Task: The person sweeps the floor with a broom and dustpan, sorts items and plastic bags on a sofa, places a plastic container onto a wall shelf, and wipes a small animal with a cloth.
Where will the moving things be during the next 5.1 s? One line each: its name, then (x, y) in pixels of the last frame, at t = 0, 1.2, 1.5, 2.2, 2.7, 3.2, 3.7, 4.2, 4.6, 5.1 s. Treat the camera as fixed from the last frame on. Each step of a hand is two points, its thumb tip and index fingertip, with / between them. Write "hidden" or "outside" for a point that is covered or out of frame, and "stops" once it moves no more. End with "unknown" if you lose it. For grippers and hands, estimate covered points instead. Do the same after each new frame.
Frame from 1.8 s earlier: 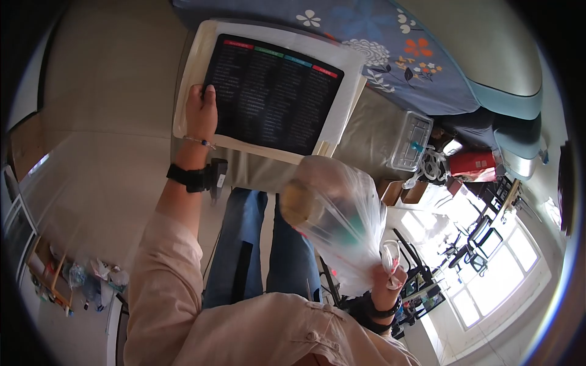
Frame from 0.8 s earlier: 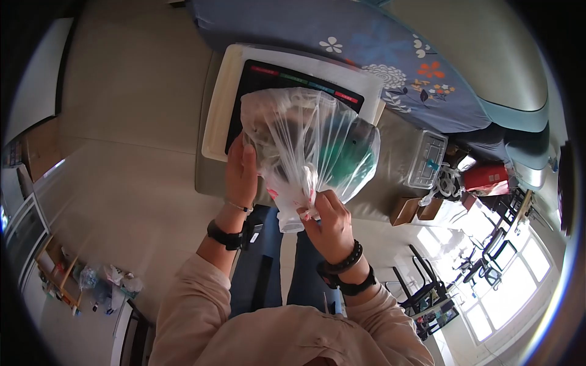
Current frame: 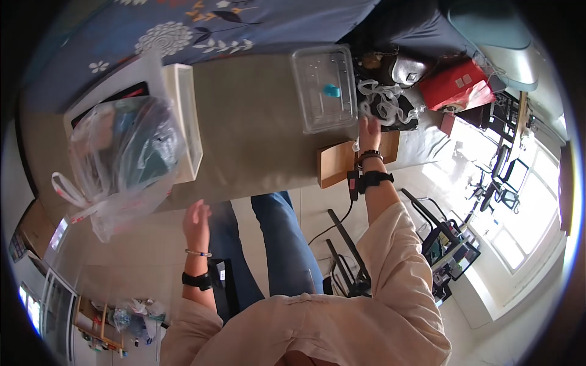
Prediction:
clear plastic container: (325, 89) (283, 142) (188, 250) (92, 322) (98, 358) (245, 353) (381, 334) (376, 340) (382, 328) (351, 317)
small teal plastic stand: (331, 91) (286, 173) (225, 305) (100, 350) outside outside (390, 344) (379, 352) (389, 335) (359, 322)
light blue cloth: hidden hidden hidden hidden hidden (405, 297) (405, 297) (407, 306) (395, 297) (389, 320)
left hand: (204, 207)/(202, 202) (193, 259)/(185, 159) (170, 323)/(114, 231) unknown
right hand: (360, 118)/(370, 116) (349, 199)/(347, 130) (220, 332)/(231, 335) outside/(165, 338) outside outside (375, 337)/(380, 334) (404, 311)/(404, 309) (389, 297)/(387, 298) (291, 355)/(294, 352)

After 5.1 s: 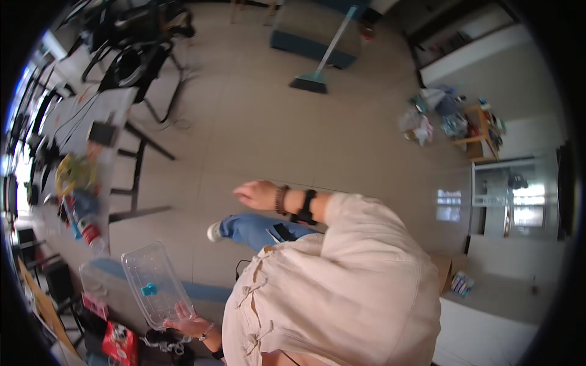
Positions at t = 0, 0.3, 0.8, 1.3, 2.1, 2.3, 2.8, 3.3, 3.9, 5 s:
clear plastic container: (157, 285) (218, 240) (352, 99) (405, 67) (468, 117) (472, 117) (485, 123) (482, 117) (491, 129) (506, 153)
small teal plastic stand: (149, 290) (209, 239) (351, 94) (406, 65) (468, 116) (473, 115) (486, 122) (482, 116) (491, 128) hidden
green and brown cloths: hidden hidden hidden hidden hidden hidden (493, 141) (493, 141) (493, 140) (507, 153)
left hand: (164, 323)/(170, 316) (209, 278)/(200, 277) (362, 107)/(328, 112) (409, 63)/(391, 58) (470, 112)/(462, 109) (474, 112)/(466, 109) (487, 120)/(481, 118) (485, 116)/(479, 114) (497, 131)/(494, 131) (505, 157)/(506, 157)
right hand: (243, 198)/(237, 193) (341, 203)/(337, 199) (436, 163)/(435, 159) (457, 147)/(457, 145) (487, 159)/(487, 159) (489, 157)/(489, 157) (497, 170)/(497, 170) (498, 145)/(499, 145) (491, 143)/(491, 143) (506, 157)/(506, 154)

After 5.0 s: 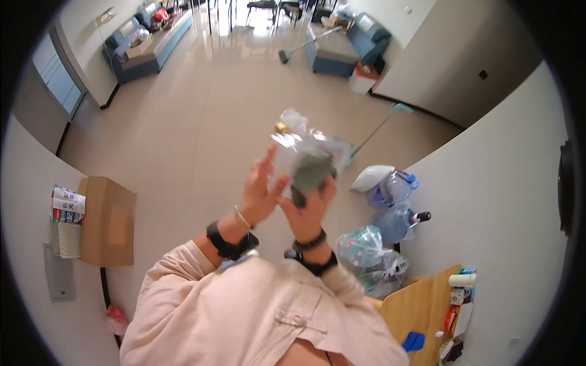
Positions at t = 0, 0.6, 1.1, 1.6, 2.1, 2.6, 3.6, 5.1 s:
clear plastic container: (307, 163) (206, 72) (193, 40) (192, 23) (183, 10) (173, 5) (149, 7) (114, 16)
small teal plastic stand: hidden (190, 58) (176, 40) (184, 21) (180, 5) (173, 0) (153, 3) (149, 4)
green and brown cloths: (312, 174) (199, 56) (184, 25) (187, 11) (184, 4) outside outside (152, 2)
left hand: (285, 178)/(273, 147) (184, 65)/(177, 66) (174, 34)/(170, 41) (182, 18)/(176, 22) (175, 7)/(170, 8) (167, 2)/(162, 3) (150, 4)/(145, 5) (114, 14)/(114, 17)
right hand: (289, 193)/(306, 176) (208, 63)/(203, 56) (189, 30)/(185, 25) (185, 18)/(185, 14) (182, 5)/(183, 5) (175, 0)/outside (155, 2)/(157, 1) (151, 3)/(151, 4)

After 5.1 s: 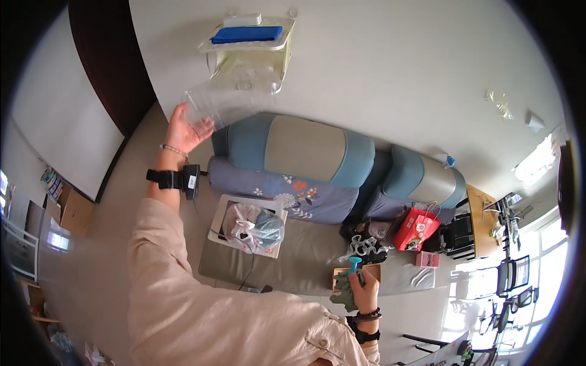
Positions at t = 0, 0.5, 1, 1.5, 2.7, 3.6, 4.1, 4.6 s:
clear plastic container: (233, 96) (221, 74) (214, 108) (246, 30) (254, 31) (254, 31) (254, 31) hidden
small teal plastic stand: (354, 264) (335, 262) (340, 266) (339, 260) (306, 214) (235, 0) outside hidden
green and brown cloths: (345, 291) (323, 288) (328, 291) (325, 285) (297, 245) (332, 286) (337, 285) (351, 286)
left hand: (187, 104)/(203, 109) (206, 73)/(187, 93) (167, 129)/(176, 122) (198, 12)/(200, 28) (295, 218)/(307, 205) outside (258, 4)/outside (298, 57)/(289, 41)
right hand: (353, 275)/(355, 273) (333, 272)/(336, 271) (337, 275)/(339, 275) (335, 270)/(338, 269) (298, 230)/(301, 225) (343, 274)/(342, 273) (349, 273)/(349, 273) (369, 275)/(358, 275)

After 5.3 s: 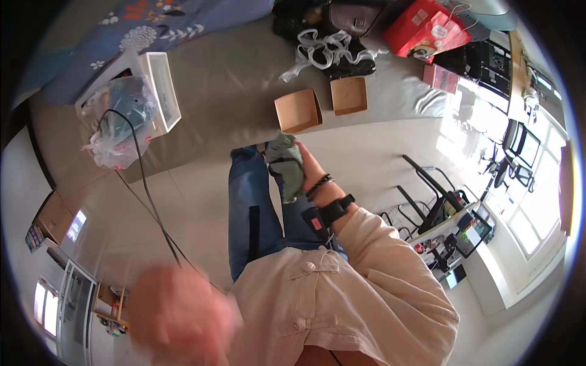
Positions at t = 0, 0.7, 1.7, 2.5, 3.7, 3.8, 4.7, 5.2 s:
green and brown cloths: (285, 166) hidden hidden hidden outside outside hidden hidden

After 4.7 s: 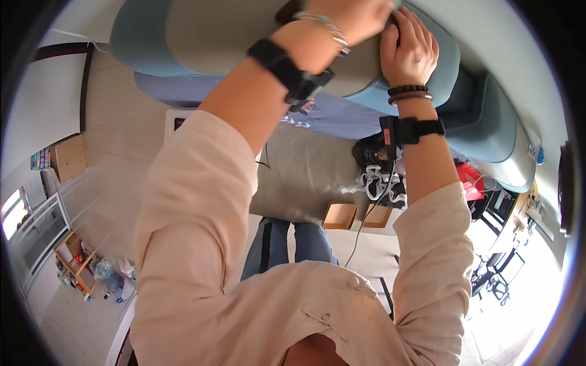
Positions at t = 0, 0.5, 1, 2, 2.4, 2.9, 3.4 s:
green and brown cloths: (291, 11) (373, 12) (306, 37) outside outside outside outside
left hand: (385, 2)/outside (351, 27)/(361, 6) (281, 30)/(314, 16) outside outside outside outside
right hand: (394, 26)/(394, 13) (393, 28)/(399, 13) (379, 38)/(407, 5) outside outside outside outside

